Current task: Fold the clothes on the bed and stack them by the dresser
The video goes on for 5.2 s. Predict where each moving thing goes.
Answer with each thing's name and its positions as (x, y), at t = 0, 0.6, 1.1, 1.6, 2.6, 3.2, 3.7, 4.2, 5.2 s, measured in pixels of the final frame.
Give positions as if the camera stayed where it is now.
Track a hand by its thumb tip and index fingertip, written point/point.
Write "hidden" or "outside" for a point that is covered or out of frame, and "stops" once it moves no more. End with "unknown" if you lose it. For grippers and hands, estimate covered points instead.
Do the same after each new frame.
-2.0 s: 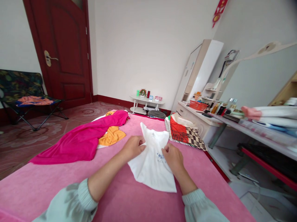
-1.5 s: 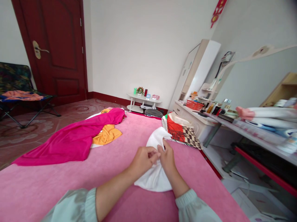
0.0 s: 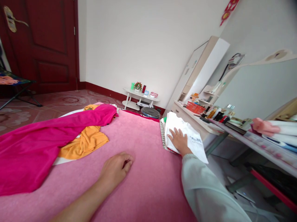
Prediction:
magenta shirt: (44, 144) (44, 144) (44, 144) (44, 144) (30, 145) (25, 144) (75, 164) (95, 154) outside
left hand: (130, 162)/(133, 165) (129, 163)/(132, 165) (129, 165)/(133, 166) (130, 166)/(132, 165) (69, 133)/(65, 124) (76, 123)/(74, 111) (146, 177)/(154, 168) (106, 151)/(103, 151) (153, 203)/(156, 199)
right hand: (170, 133)/(171, 128) (154, 150)/(158, 142) (136, 162)/(141, 151) (143, 161)/(145, 151) (144, 161)/(142, 156) (144, 160)/(143, 155) (158, 153)/(155, 151) (153, 154)/(152, 151) (140, 160)/(141, 149)

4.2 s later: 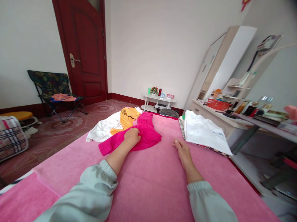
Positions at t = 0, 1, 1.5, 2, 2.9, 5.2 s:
magenta shirt: (137, 136) (158, 175) (163, 169) (157, 170) stops
left hand: (141, 136)/(140, 136) (179, 163)/(181, 163) (144, 132)/(147, 131) (127, 127)/(128, 127) (126, 120)/(127, 116) (138, 126)/(136, 125)
right hand: (176, 140)/(174, 139) (166, 143)/(165, 137) (189, 137)/(191, 133) (182, 142)/(183, 140) (185, 142)/(185, 137) unknown

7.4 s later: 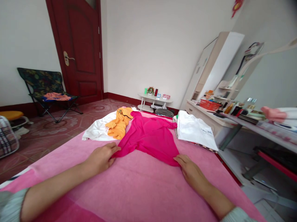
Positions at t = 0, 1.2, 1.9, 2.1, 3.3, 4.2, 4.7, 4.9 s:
magenta shirt: (149, 137) hidden (154, 151) (155, 152) (152, 148) (150, 154) (147, 154) (145, 158)
left hand: (114, 157)/(122, 150) (133, 168)/(136, 164) (154, 138)/(151, 132) (154, 138)/(151, 132) (154, 138)/(151, 132) (144, 123)/(148, 118) (132, 127)/(131, 127) (128, 137)/(131, 133)

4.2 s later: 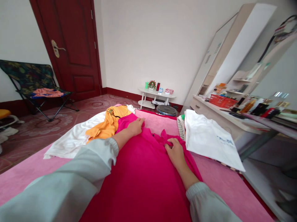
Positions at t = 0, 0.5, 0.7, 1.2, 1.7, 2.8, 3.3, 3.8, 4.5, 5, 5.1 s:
magenta shirt: (146, 173) (141, 177) (139, 181) (147, 162) (146, 166) (145, 164) (151, 162) (148, 160) (143, 178) (143, 178) (138, 187)
left hand: (140, 127)/(145, 121) (119, 137)/(119, 136) (112, 153)/(118, 146) unknown
right hand: (168, 144)/(166, 143) (173, 141)/(176, 137) (162, 149)/(164, 144) (175, 123)/(174, 121) (161, 146)/(163, 138) (161, 145)/(164, 138) (169, 129)/(171, 125) (171, 128)/(173, 124) (163, 146)/(166, 138) (169, 171)/(170, 156) (170, 173)/(171, 158)

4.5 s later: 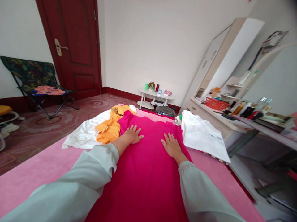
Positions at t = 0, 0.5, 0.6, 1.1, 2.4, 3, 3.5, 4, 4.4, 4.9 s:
magenta shirt: (148, 160) (148, 160) (141, 175) (138, 182) (151, 184) (151, 184) (151, 184) (154, 182) (147, 177) (147, 177)
left hand: (144, 135)/(140, 129) (114, 156)/(117, 149) (108, 161)/(107, 156) (97, 165)/(87, 171) (149, 151)/(148, 143) unknown
right hand: (162, 141)/(165, 135) (168, 161)/(169, 150) (168, 163)/(170, 151) (171, 162)/(170, 153) (175, 160)/(172, 156) (175, 163)/(172, 157) (190, 158)/(189, 153) (197, 165)/(197, 167) (168, 165)/(168, 153) (155, 153)/(157, 144)

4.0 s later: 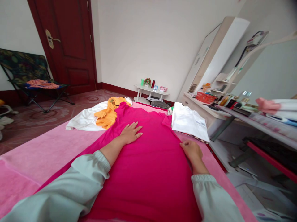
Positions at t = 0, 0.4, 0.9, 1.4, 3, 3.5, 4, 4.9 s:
magenta shirt: (146, 157) (141, 152) (141, 152) (143, 144) (139, 148) (135, 154) (137, 148) hidden
left hand: (142, 133)/(142, 127) (142, 133)/(140, 126) (140, 121)/(137, 118) (140, 114)/(137, 112) (146, 114)/(145, 107) (104, 151)/(106, 148) (100, 159)/(104, 153) unknown
right hand: (182, 143)/(182, 145) (158, 143)/(159, 135) (147, 135)/(149, 128) (148, 135)/(149, 128) (149, 134)/(151, 129) (150, 134)/(151, 129) (143, 117)/(143, 116) (148, 121)/(148, 118)

